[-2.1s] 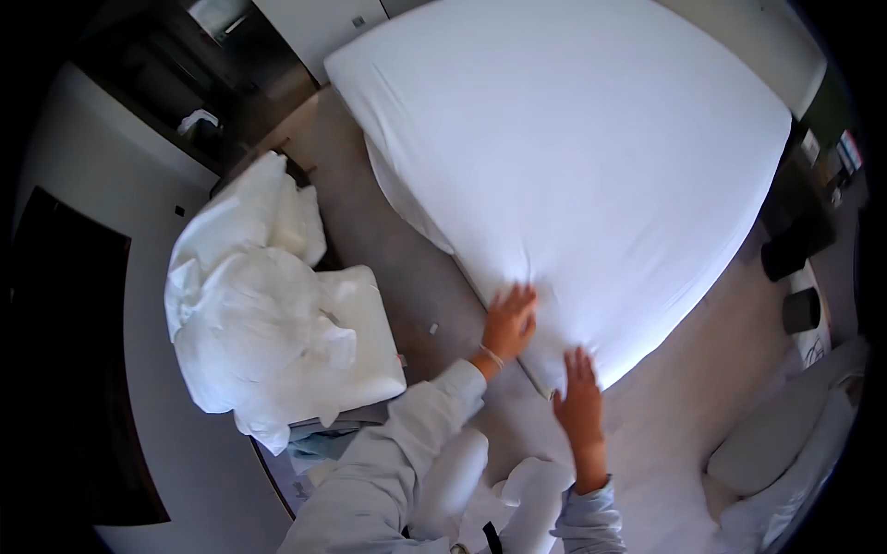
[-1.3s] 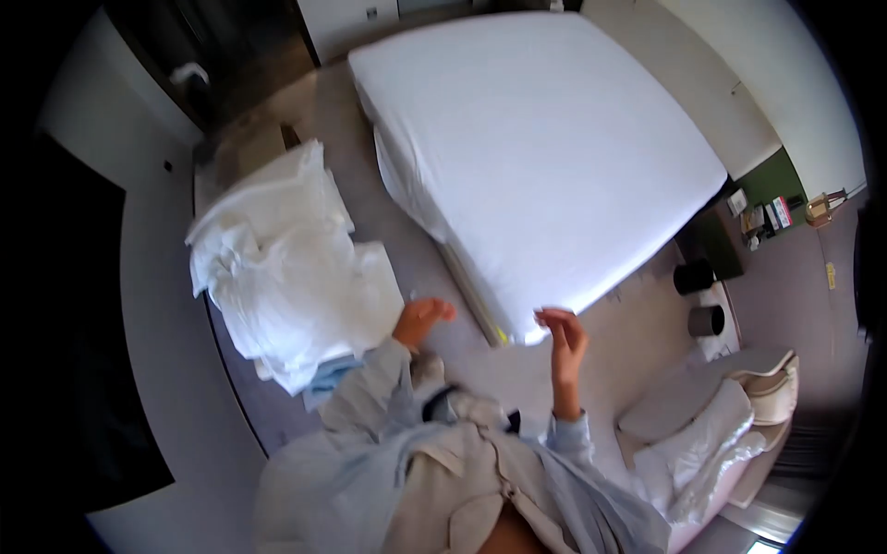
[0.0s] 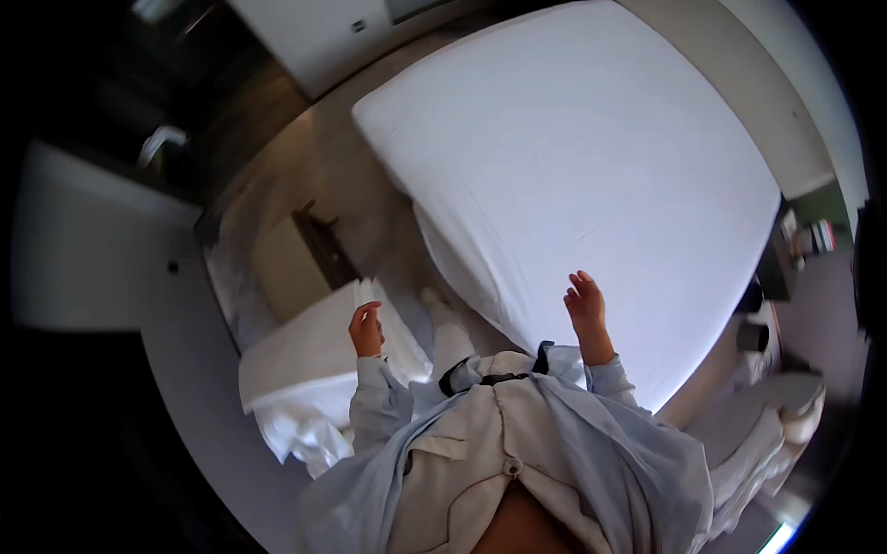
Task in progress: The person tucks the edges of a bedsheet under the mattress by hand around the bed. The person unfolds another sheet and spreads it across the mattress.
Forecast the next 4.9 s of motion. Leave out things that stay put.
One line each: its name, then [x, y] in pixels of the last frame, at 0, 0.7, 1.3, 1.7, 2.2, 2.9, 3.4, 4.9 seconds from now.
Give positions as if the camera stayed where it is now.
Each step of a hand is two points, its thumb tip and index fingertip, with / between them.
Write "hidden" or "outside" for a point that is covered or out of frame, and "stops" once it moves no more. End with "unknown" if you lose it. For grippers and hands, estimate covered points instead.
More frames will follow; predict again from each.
white bedsheet: [575, 194] [575, 194] [575, 194] [575, 194] [575, 194] [428, 163] [457, 168] [446, 178]
left hand: [372, 307]/[378, 306] [282, 159]/[289, 159] [375, 71]/[378, 76] [376, 129]/[378, 134] [392, 213]/[407, 212] [412, 212]/[425, 207] [422, 212]/[434, 204] [421, 214]/[432, 206]
right hand: [582, 278]/[577, 272] [436, 131]/[434, 130] [500, 122]/[501, 118] [396, 291]/[402, 292] [402, 218]/[409, 216] [425, 225]/[434, 214] [428, 215]/[438, 208] [430, 213]/[436, 210]

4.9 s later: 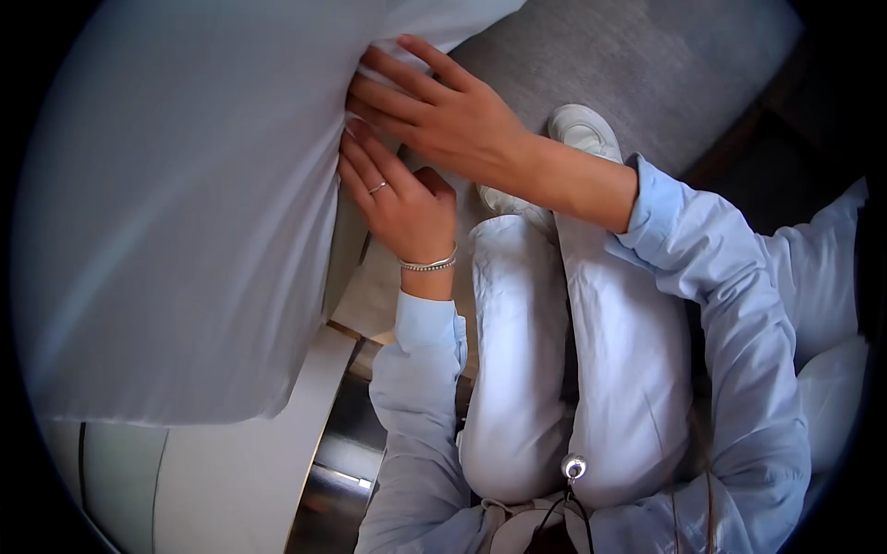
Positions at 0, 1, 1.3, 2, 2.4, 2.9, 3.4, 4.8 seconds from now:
white bedsheet: [187, 180] [144, 168] [135, 163] [169, 114] [179, 157] [194, 143] [180, 104] [185, 80]
left hand: [423, 154]/[359, 128] [347, 141]/[290, 117] [355, 135]/[282, 113] [455, 81]/[406, 6] [475, 20]/outside outside outside outside
right hand: [396, 120]/[365, 105] [368, 38]/[304, 13] outside outside outside outside outside outside

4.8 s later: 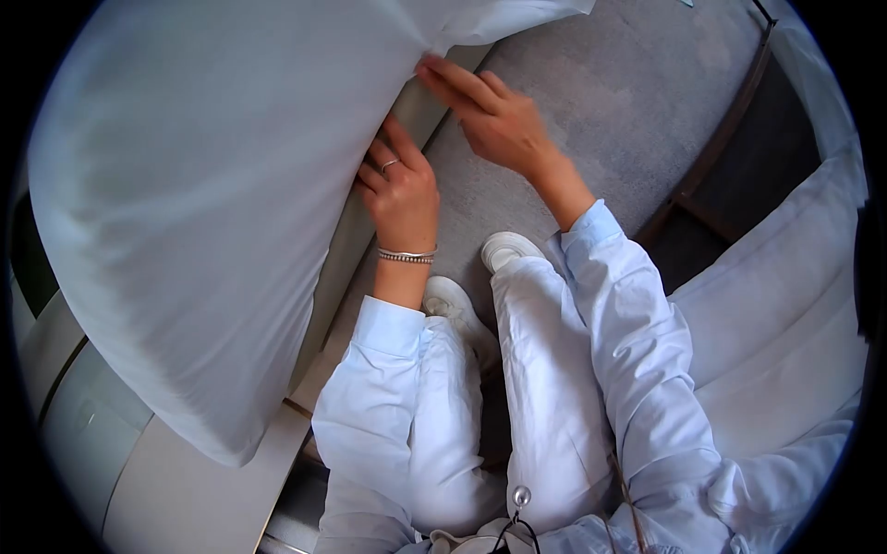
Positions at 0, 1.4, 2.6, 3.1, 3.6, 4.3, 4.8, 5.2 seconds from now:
white bedsheet: [208, 173] [171, 182] [165, 165] [164, 118] [170, 100] [161, 31] [186, 12] [156, 20]
left hand: [397, 159]/[380, 114] [392, 159]/[376, 116] [385, 174]/[354, 128] [399, 170]/[370, 120] [414, 166]/[377, 115] [463, 225]/[474, 160] [497, 49]/[510, 39] [479, 69]/[478, 73]
right hand: [478, 111]/[428, 73] [470, 59]/[442, 24] [514, 34]/outside [582, 26]/outside outside outside outside unknown

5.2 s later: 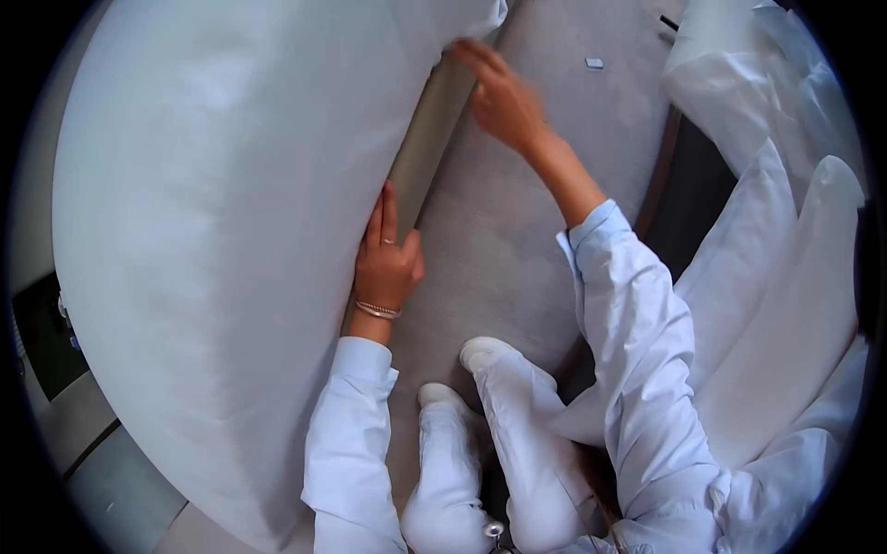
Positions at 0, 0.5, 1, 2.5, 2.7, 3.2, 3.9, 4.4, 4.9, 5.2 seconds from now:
white bedsheet: [222, 229] [222, 205] [233, 171] [240, 164] [245, 170] [229, 137] [228, 132] [157, 221] stops
left hand: [407, 241]/[407, 245] [420, 239]/[422, 239] [440, 236]/[440, 235] [427, 234]/[430, 231] [426, 234]/[432, 229] [416, 228]/[430, 219] [416, 230]/[433, 220] [427, 303]/[438, 284] [170, 510]/[141, 499] [218, 531]/[188, 525]
right hand: [479, 95]/[453, 55] [470, 73]/[453, 35] [500, 48]/[498, 14] [521, 20]/outside [511, 29]/[493, 4] [514, 31]/outside [487, 34]/[471, 7] [472, 65]/[469, 20] unknown

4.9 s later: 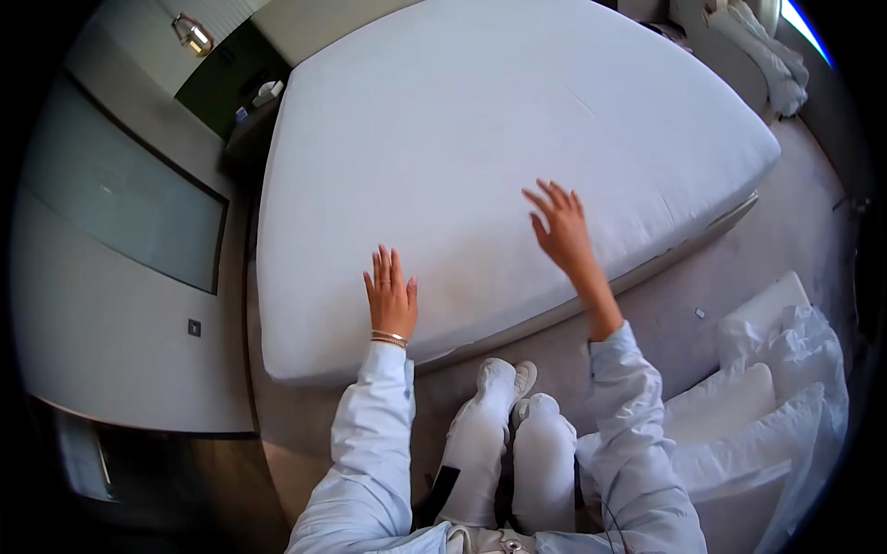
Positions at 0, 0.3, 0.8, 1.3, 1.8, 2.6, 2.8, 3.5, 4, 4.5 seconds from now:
pillow in white pillowcase: [755, 443] [755, 443] [755, 443] [755, 443] [710, 508] outside outside [741, 518] [703, 483] [707, 496]
left hand: [412, 281]/[397, 253] [416, 323]/[394, 299] [406, 473]/[405, 450] [405, 381]/[403, 356] [675, 408]/[706, 367] [693, 549]/[720, 529] outside/[711, 542] [799, 425]/[794, 419] [709, 275]/[711, 278] [809, 234]/[805, 252]
right hand: [542, 213]/[536, 190] [534, 272]/[539, 242] [588, 495]/[593, 451] [589, 415]/[584, 393] [650, 458]/[652, 444] outside outside unknown

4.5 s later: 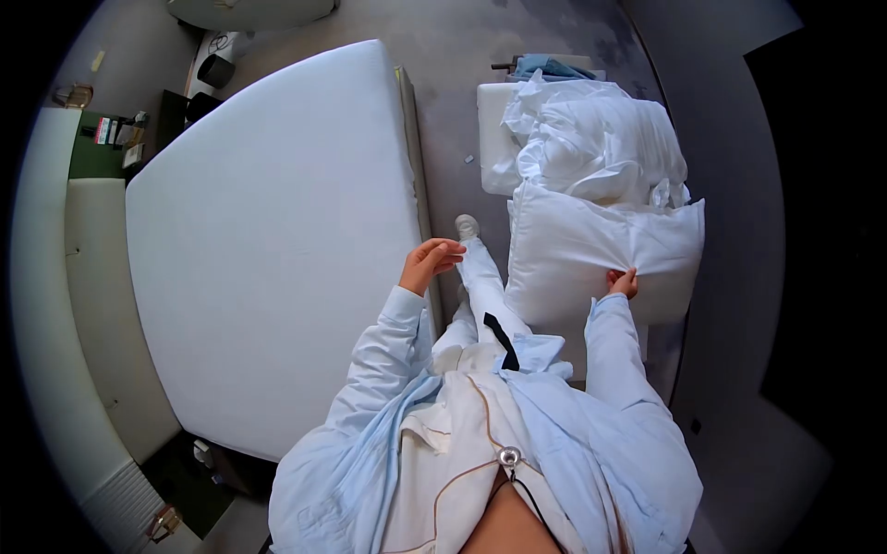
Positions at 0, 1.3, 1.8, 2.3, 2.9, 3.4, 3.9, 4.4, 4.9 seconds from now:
folded white linen: [568, 349] [568, 349] [568, 349] [568, 349] [589, 332] [607, 346] [597, 399] [486, 404] [433, 472]
left hand: [443, 245]/[454, 243] [628, 262]/[620, 271] [631, 308]/[627, 315] [609, 349]/[617, 353] [602, 358]/[603, 360] [612, 380]/[613, 382] [635, 385]/[608, 382] [525, 440]/[513, 408] [441, 502]/[436, 494]
right hand: [634, 268]/[625, 266] [497, 378]/[503, 374] [547, 421]/[548, 415] [582, 384]/[582, 386] [578, 375]/[572, 380] [601, 371]/[590, 374] [599, 411]/[588, 418] [482, 428]/[461, 433] [411, 476]/[394, 469]

